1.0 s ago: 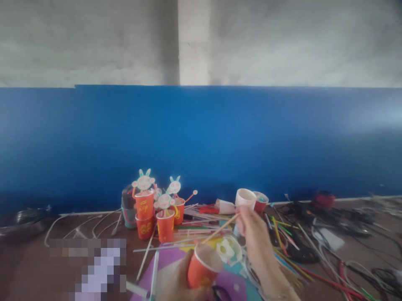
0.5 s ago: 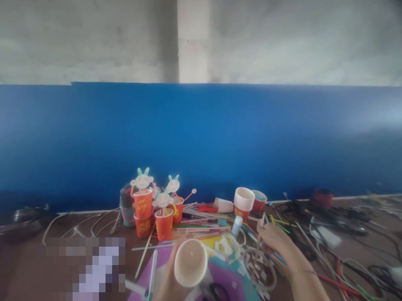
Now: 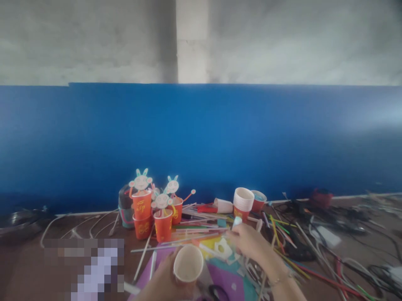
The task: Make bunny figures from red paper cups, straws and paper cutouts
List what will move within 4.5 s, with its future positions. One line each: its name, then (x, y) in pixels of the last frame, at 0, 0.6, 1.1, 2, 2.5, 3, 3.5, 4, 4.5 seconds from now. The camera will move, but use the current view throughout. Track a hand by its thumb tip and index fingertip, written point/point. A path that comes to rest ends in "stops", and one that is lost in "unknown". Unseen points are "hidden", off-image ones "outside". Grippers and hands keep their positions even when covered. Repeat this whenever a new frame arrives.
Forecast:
pale lilac straw: hidden hidden hidden (187, 222) (181, 224) (168, 226) (162, 221) (161, 220) (159, 228)
left hand: (197, 293)/(198, 261) (170, 251)/(180, 249) (177, 250)/(182, 253) (173, 224)/(173, 211) (178, 221)/(179, 226) (163, 213)/(162, 215) (158, 213)/(157, 215) (158, 212)/(157, 215) (155, 211)/(155, 213)
right hand: (229, 231)/(233, 246) (204, 233)/(200, 236) (206, 235)/(201, 239) (205, 226)/(201, 226) (194, 237)/(190, 227) (214, 223)/(209, 227) (207, 231)/(203, 234) (210, 230)/(205, 229) (214, 226)/(209, 225)

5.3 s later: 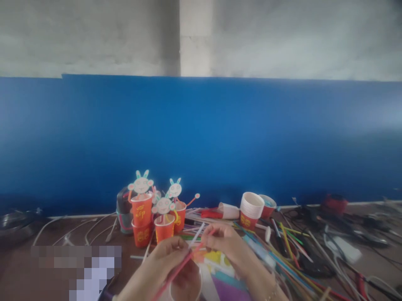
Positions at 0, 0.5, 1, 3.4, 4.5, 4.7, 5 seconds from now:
pale lilac straw: (192, 242) hidden hidden (181, 224) (176, 221) stops
red straw: (178, 270) (195, 261) (198, 261) (178, 230) (177, 224) stops
left hand: (192, 246)/(187, 256) (199, 256)/(202, 263) (202, 260)/(206, 265) (176, 236)/(177, 232) (171, 232)/(175, 231) (172, 232)/(175, 235) (173, 234)/(177, 231)
right hand: (201, 238)/(204, 240) (196, 237)/(198, 242) (201, 227)/(198, 230) outside (202, 240)/(199, 240) (200, 237)/(197, 233) (203, 234)/(199, 230)

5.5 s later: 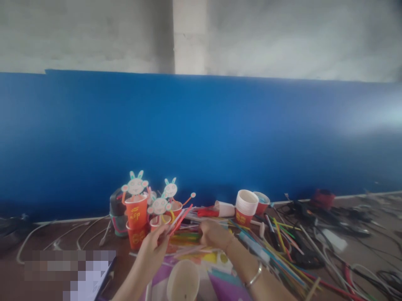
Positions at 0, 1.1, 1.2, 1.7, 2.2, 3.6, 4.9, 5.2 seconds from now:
pale lilac straw: (175, 223) (182, 228) (182, 228) (182, 227) (187, 253) (185, 246) (188, 259) hidden
green straw: hidden (188, 231) (188, 230) (189, 236) (192, 249) (185, 245) (186, 260) (185, 259)
green straw: hidden (207, 223) (208, 223) (208, 224) (208, 227) (188, 245) (192, 258) (191, 258)
left hand: (172, 233)/(176, 230) (188, 238)/(191, 240) (187, 237)/(189, 241) (187, 237)/(189, 241) (193, 247)/(197, 247) (190, 240)/(193, 242) (193, 241)/(199, 239) (192, 239)/(199, 239)
right hand: (205, 240)/(200, 237) (190, 226)/(193, 232) (190, 225)/(195, 234) (192, 218)/(199, 232) (189, 223)/(195, 237) (182, 235)/(182, 238) (182, 234)/(190, 247) (181, 236)/(189, 249)

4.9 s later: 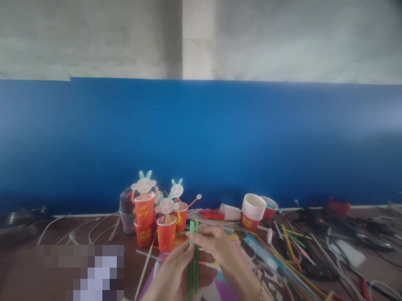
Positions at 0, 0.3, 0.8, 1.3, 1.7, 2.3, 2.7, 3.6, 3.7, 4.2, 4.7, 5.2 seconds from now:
green straw: (191, 260) (190, 260) (192, 259) (191, 261) (192, 261) (191, 261) (192, 259) (189, 264) (189, 264) (189, 266) stops
green straw: (197, 259) (196, 259) (197, 259) (196, 261) (197, 261) (197, 261) (198, 259) (195, 264) (195, 264) (197, 266) stops
left hand: (198, 242)/(204, 241) (197, 240)/(204, 241) (199, 244)/(204, 239) (198, 243)/(204, 244) (200, 244)/(204, 241) (200, 245)/(205, 243) (198, 245)/(205, 241) (201, 246)/(205, 246) (202, 248)/(204, 251) (205, 249)/(207, 251) (201, 247)/(203, 256) (202, 245)/(206, 250)
right hand: (188, 234)/(195, 247) (187, 236)/(194, 250) (187, 235)/(196, 249) (189, 234)/(200, 255) (188, 235)/(194, 253) (187, 236)/(193, 252) (189, 236)/(189, 249) (188, 239)/(189, 248) (189, 234)/(187, 242) (189, 234)/(183, 235) (191, 241)/(182, 229) (188, 233)/(188, 246)

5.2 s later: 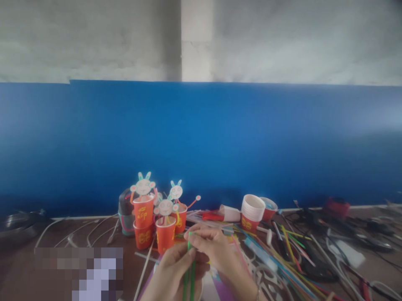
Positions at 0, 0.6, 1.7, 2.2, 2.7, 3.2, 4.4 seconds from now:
green straw: (187, 269) (186, 275) (183, 267) (182, 264) (176, 257) (181, 257) (185, 268)
green straw: (193, 269) (191, 275) (188, 268) (187, 264) (179, 257) (184, 257) (189, 268)
small light-blue tape roll: hidden hidden hidden hidden (207, 225) (196, 229) (202, 247)
left hand: (201, 247)/(205, 252) (198, 250)/(200, 256) (195, 244)/(197, 247) (194, 242)/(196, 246) (187, 235)/(190, 237) (187, 239)/(191, 238) (199, 258)/(205, 271)
right hand: (187, 234)/(187, 248) (186, 237)/(189, 250) (246, 256)/(235, 254) unknown

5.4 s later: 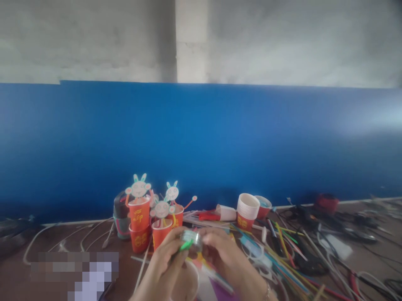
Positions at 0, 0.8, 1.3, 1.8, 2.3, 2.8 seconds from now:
red paper cup: (186, 282) (185, 292) (178, 285) outside outside hidden
green straw: (185, 246) outside (177, 240) (181, 222) (178, 225) (179, 227)
green straw: (188, 246) outside (180, 242) (183, 222) (182, 224) (182, 227)
small light-blue tape roll: (193, 242) (204, 233) (199, 234) (195, 247) stops
left hand: (189, 247)/(197, 259) outside (178, 245)/(173, 256) (183, 228)/(189, 230) (183, 230)/(186, 232) (182, 231)/(187, 235)
right hand: (202, 242)/(198, 242) (208, 223)/(204, 231) (202, 239)/(200, 239) (195, 246)/(197, 255) (195, 247)/(197, 251) (200, 254)/(202, 252)

